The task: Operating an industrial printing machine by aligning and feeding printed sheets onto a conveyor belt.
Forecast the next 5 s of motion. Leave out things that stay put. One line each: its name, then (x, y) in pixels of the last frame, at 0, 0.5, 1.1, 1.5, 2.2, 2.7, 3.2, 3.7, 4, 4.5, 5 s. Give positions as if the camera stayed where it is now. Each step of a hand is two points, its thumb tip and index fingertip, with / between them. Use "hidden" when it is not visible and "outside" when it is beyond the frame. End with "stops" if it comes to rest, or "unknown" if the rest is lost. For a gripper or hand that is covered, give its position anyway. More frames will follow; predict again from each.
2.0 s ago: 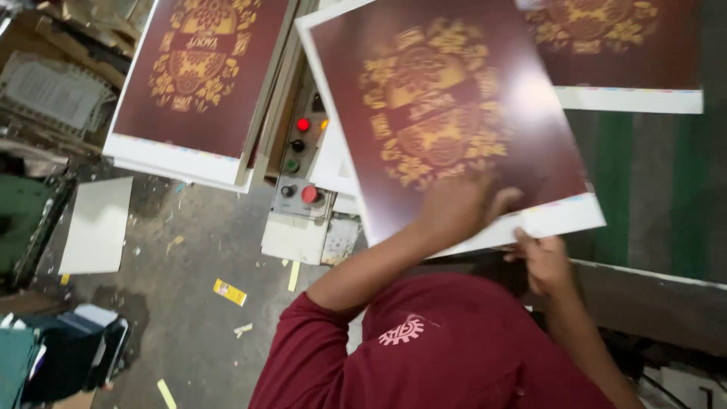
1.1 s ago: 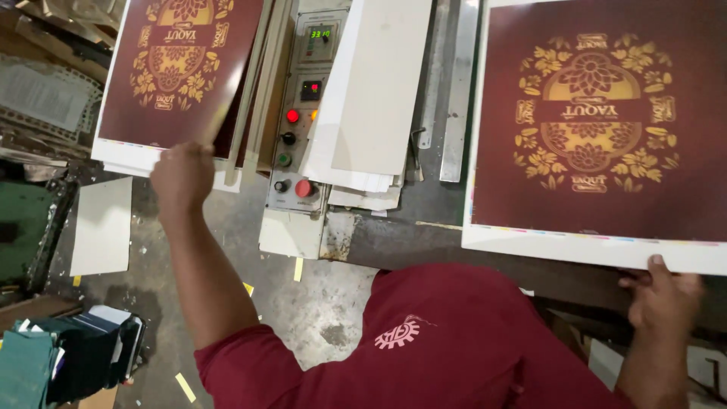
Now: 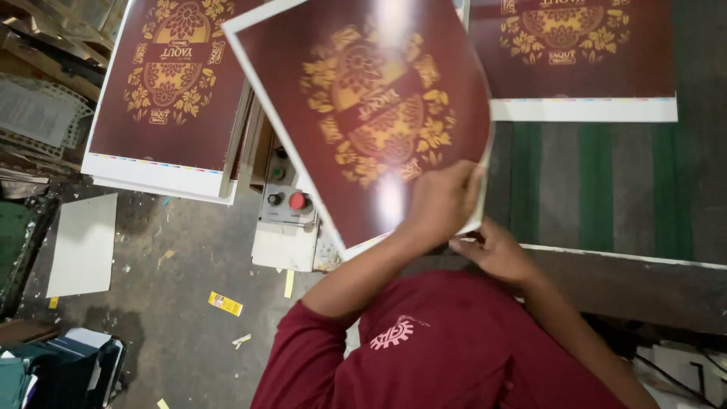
maroon and gold printed sheet: (378, 105) (481, 109) (566, 126) (566, 113) outside outside outside hidden hidden hidden hidden
maroon and gold printed sheet: (176, 55) (176, 55) (176, 55) (176, 77) (263, 82) (315, 88) (443, 70) (571, 76) (557, 46) outside outside
maroon and gold printed sheet: hidden hidden hidden (152, 31) (152, 31) (152, 31) (152, 31) (152, 31) (156, 38) (129, 38) (330, 101)
left hand: (482, 171)/(479, 173) (340, 147)/(335, 134) (215, 177)/(188, 171) (210, 143)/(203, 167) (350, 165)/(339, 178) (419, 175)/(414, 174) (428, 160)/(424, 151) (221, 180)/(185, 180) (213, 180)/(204, 190) (242, 165)/(243, 174) (495, 188)/(468, 188)
right hand: (453, 242)/(451, 221) (561, 230)/(564, 221) (637, 263)/(647, 252) (621, 247)/(626, 239) (615, 93)/(615, 88) (484, 178)/(480, 159) (535, 197)/(536, 189) (623, 208)/(630, 197) (608, 158)/(610, 150) (551, 152)/(549, 142) (458, 210)/(456, 204)

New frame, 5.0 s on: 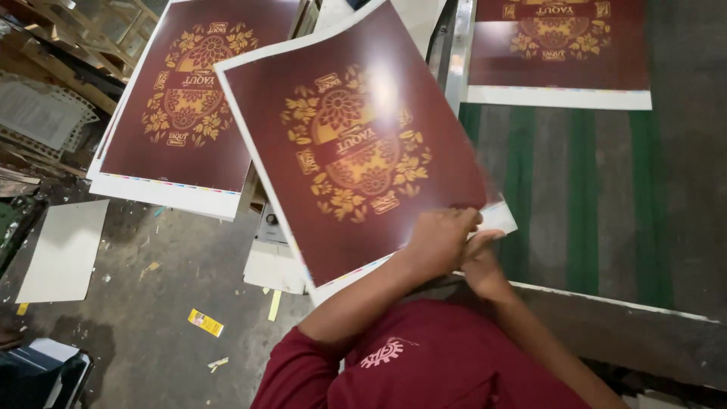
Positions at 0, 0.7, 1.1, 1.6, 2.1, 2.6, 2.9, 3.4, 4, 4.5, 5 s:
maroon and gold printed sheet: (354, 142) (574, 136) (581, 108) (604, 20) (604, 20) (604, 20) hidden hidden hidden hidden hidden
maroon and gold printed sheet: (195, 82) (195, 82) (206, 78) (212, 85) (363, 125) (541, 125) (592, 145) (570, 103) (592, 33) (592, 33) hidden
maroon and gold printed sheet: hidden hidden hidden (227, 65) (227, 65) (227, 65) (225, 65) (242, 75) (256, 71) (459, 79) (577, 132)
left hand: (493, 229)/(467, 227) (253, 188)/(219, 176) (231, 187)/(221, 192) (248, 193)/(246, 202) (496, 224)/(488, 207) (294, 172)/(252, 156) (260, 183)/(243, 188) (264, 201)/(245, 201) (243, 160)/(239, 177) (494, 223)/(486, 194) (295, 203)/(262, 191)
right hand: (455, 245)/(453, 239) (634, 272)/(645, 262) (616, 219)/(625, 211) (567, 204)/(572, 193) (452, 243)/(447, 238) (603, 260)/(608, 253) (647, 296)/(648, 286) (607, 211)/(615, 202) (517, 212)/(512, 202) (465, 236)/(462, 222) (628, 273)/(636, 262)

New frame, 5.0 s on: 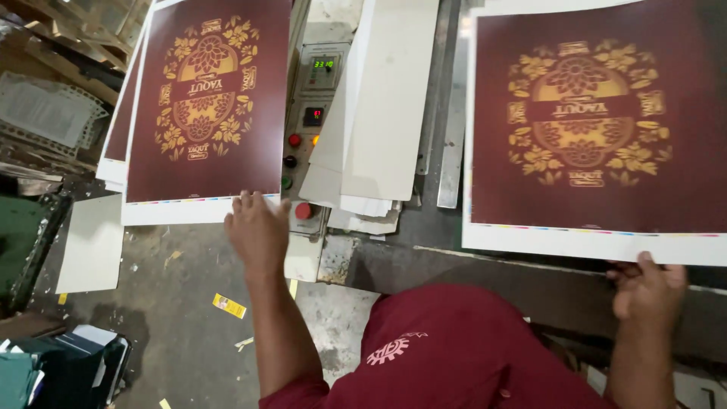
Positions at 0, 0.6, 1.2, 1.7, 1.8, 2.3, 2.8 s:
maroon and gold printed sheet: (579, 109) (575, 73) (609, 15) (609, 15) (609, 15) hidden hidden
maroon and gold printed sheet: (204, 87) (205, 102) (240, 103) (475, 79) (523, 84) (584, 121) (566, 62)
maroon and gold printed sheet: hidden hidden (204, 101) (204, 101) (204, 101) (212, 100) (209, 124)
left hand: (288, 202)/(255, 192) (253, 190)/(247, 208) (354, 181)/(350, 167) (426, 203)/(416, 172) (379, 188)/(362, 164) (284, 191)/(281, 183) (273, 188)/(274, 191)
right hand: (641, 252)/(650, 240) (621, 179)/(627, 167) (466, 210)/(462, 191) (540, 211)/(547, 197) (579, 221)/(589, 207) (648, 264)/(655, 252) (624, 187)/(623, 184)

